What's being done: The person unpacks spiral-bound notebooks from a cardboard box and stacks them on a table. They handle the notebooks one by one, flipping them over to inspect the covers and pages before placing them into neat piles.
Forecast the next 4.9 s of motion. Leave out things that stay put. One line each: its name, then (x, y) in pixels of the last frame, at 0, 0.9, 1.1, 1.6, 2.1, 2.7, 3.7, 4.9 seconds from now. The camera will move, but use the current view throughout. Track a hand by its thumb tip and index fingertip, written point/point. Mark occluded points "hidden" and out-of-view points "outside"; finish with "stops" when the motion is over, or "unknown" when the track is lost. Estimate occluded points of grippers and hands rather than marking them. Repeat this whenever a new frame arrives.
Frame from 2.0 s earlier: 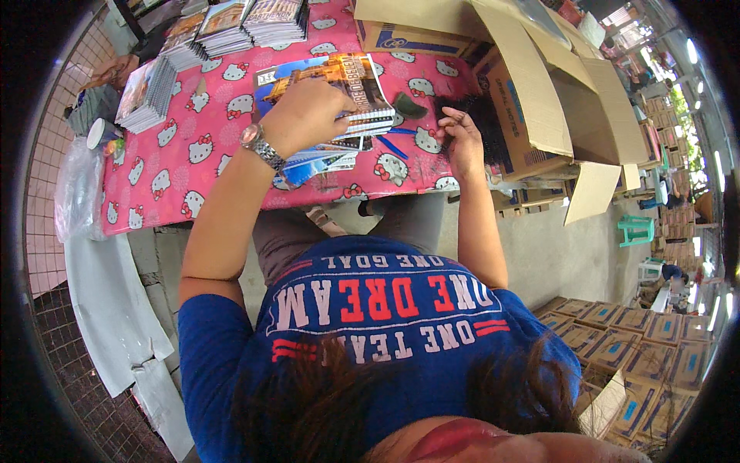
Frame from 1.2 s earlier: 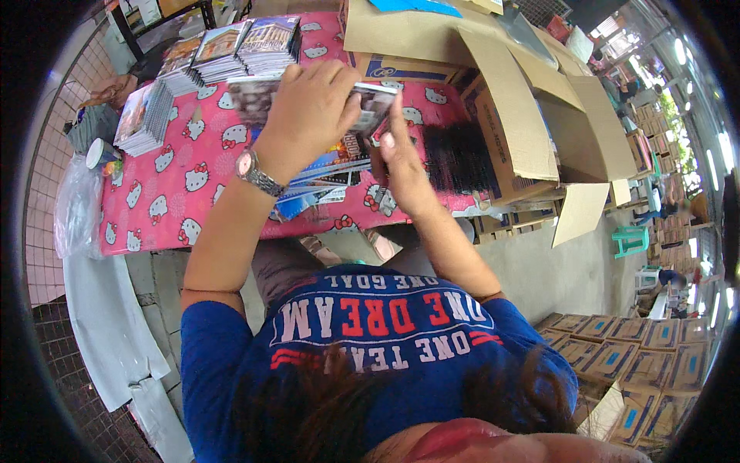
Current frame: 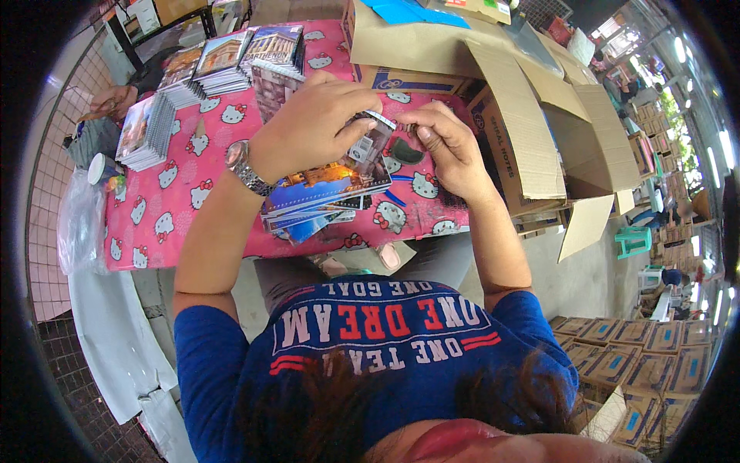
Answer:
notebook with castle cover and gray back: (321, 125) (323, 128) (322, 136) (326, 134) (342, 132) (342, 124) (344, 131) (341, 133)
dark green rubber pad: (406, 152) (406, 152) (406, 152) (406, 103) (445, 122) (400, 91) (365, 87) (348, 63)
black spiral coil: (430, 139) (435, 144) (437, 169) (433, 164) (459, 180) (434, 141) (418, 128) (386, 115)
left hand: (370, 128)/(372, 111) (362, 131)/(378, 104) (353, 130)/(344, 95) (366, 144)/(344, 106) (377, 144)/(363, 107) (343, 117)/(338, 85) (341, 115)/(333, 87) (312, 106)/(295, 83)
right hand: (419, 130)/(401, 115) (412, 125)/(407, 104) (422, 97)/(411, 96) (418, 116)/(398, 86) (458, 135)/(401, 102) (420, 113)/(385, 85) (411, 95)/(361, 75) (360, 68)/(316, 60)

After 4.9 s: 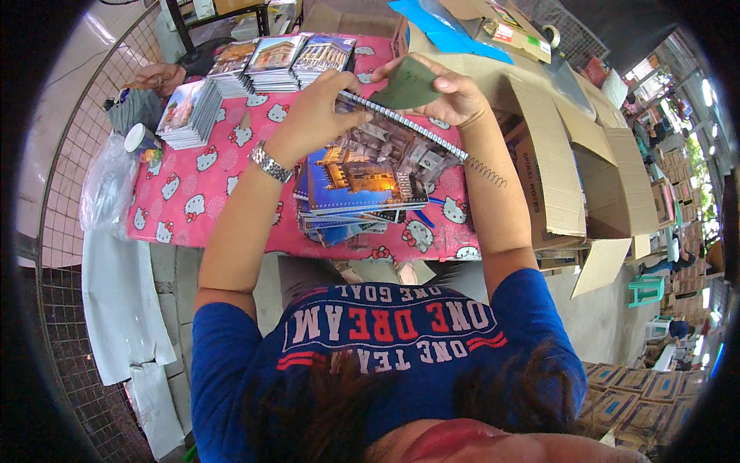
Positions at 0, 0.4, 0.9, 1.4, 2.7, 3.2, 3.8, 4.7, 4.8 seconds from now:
notebook with castle cover and gray back: (391, 147) (396, 147) (398, 146) (380, 110) (392, 104) (397, 104) (247, 157) (262, 193) (262, 193)
notebook with castle cover and gray back: (362, 178) (362, 178) (362, 178) (362, 178) (362, 178) (362, 178) (362, 178) (393, 166) (392, 166)
dark green rubber pad: (408, 84) (414, 84) (407, 82) (428, 176) hidden hidden (429, 170) stops
blue-handled pliers: (423, 210) (423, 210) (423, 210) hidden (369, 131) (378, 140) (446, 183) (420, 228) (420, 228)
black spiral coil: (434, 137) (433, 134) (428, 121) (390, 70) (391, 73) (401, 77) (215, 154) (237, 203) (237, 203)
left hand: (367, 118)/(354, 94) (373, 119)/(360, 97) (377, 110)/(360, 92) (349, 97)/(337, 103) (344, 96)/(338, 94) (340, 115)/(339, 100) (211, 189)/(212, 184) (384, 208)/(392, 194) (383, 205)/(391, 190)
right hand: (417, 90)/(376, 76) (425, 96)/(384, 79) (417, 89)/(380, 74) (409, 189)/(429, 170) (371, 164)/(380, 109) (381, 167)/(378, 122) (441, 195)/(448, 173) (470, 192)/(476, 185) (471, 190)/(474, 183)

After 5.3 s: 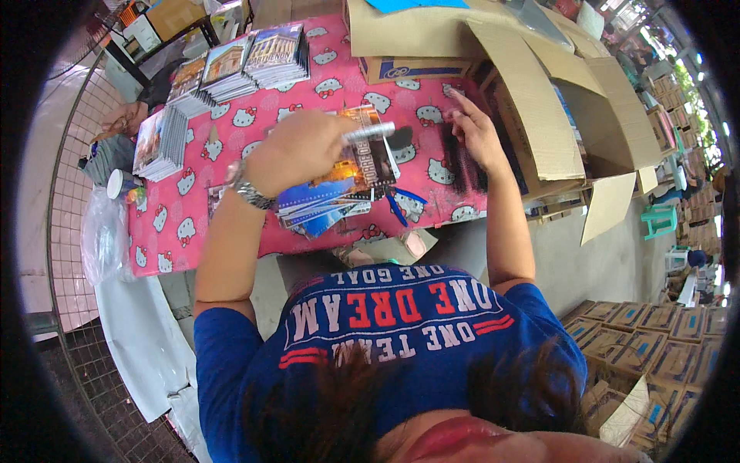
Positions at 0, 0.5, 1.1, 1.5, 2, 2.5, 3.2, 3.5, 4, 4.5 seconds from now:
notebook with castle cover and gray back: (330, 139) (309, 122) (309, 125) (313, 127) (309, 132) (325, 129) (310, 137) (315, 139) stops
dark green rubber pad: (400, 138) (400, 138) (400, 138) (400, 138) (403, 140) (443, 109) (400, 104) (385, 91) (408, 84) (362, 91)
black spiral coil: (460, 139) (430, 109) (431, 117) (433, 119) (449, 156) (461, 158) (439, 147) (433, 139) (432, 138) (410, 127)
left hand: (343, 144)/(353, 130) (361, 113)/(358, 93) (374, 122)/(361, 103) (368, 123)/(391, 100) (362, 131)/(353, 98) (379, 143)/(364, 108) (340, 129)/(332, 97) (348, 129)/(337, 101) (352, 126)/(339, 95) (348, 123)/(332, 93)
right hand: (457, 112)/(450, 99) (408, 109)/(397, 89) (415, 125)/(408, 103) (414, 124)/(412, 91) (390, 130)/(406, 119) (472, 117)/(408, 108) (415, 106)/(379, 90) (419, 99)/(375, 89) (415, 87)/(365, 78) (388, 82)/(358, 72)

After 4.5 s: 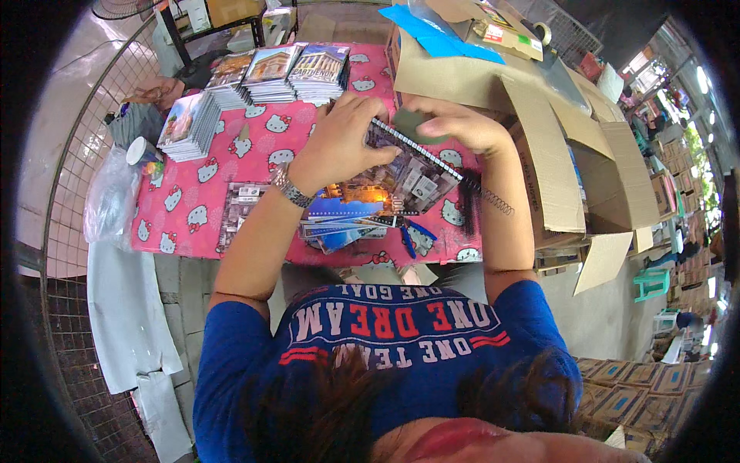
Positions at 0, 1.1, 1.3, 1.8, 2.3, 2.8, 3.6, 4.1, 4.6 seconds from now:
notebook with castle cover and gray back: (391, 160) (394, 156) (389, 155) (376, 128) (384, 134) (386, 127) (201, 192) (249, 220) (249, 217)
dark green rubber pad: (414, 125) (371, 107) (382, 107) (429, 179) stops
blue-handled pliers: (413, 235) (413, 235) (413, 235) (406, 237) (431, 165) (359, 148) (436, 193) (411, 236) (411, 236)
black spiral coil: (445, 166) (420, 139) (409, 131) (387, 94) (395, 98) (392, 99) (234, 196) (276, 221) (273, 221)
left hand: (391, 151)/(383, 120) (359, 130)/(349, 114) (348, 124)/(341, 111) (349, 113)/(336, 106) (342, 112)/(333, 102) (335, 118)/(334, 110) (224, 145)/(227, 139) (255, 226)/(245, 207) (247, 205)/(237, 189)
right hand: (437, 122)/(409, 107) (391, 103)/(365, 96) (394, 109)/(376, 106) (406, 242)/(420, 219) (419, 179)/(431, 146) (362, 164)/(370, 123) (431, 204)/(437, 181) (462, 205)/(472, 199) (467, 204)/(474, 201)

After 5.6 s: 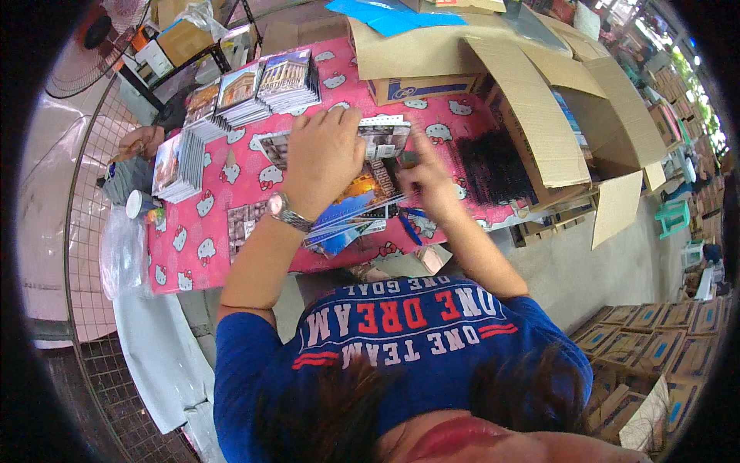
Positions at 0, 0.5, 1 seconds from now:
notebook with castle cover and gray back: (338, 145) (324, 142) (317, 149)
black spiral coil: (414, 185) (410, 159) (406, 129)
left hand: (351, 138)/(354, 116) (362, 136)/(366, 112) (373, 144)/(371, 126)
right hand: (406, 161)/(408, 123) (377, 158)/(380, 138) (408, 138)/(400, 121)

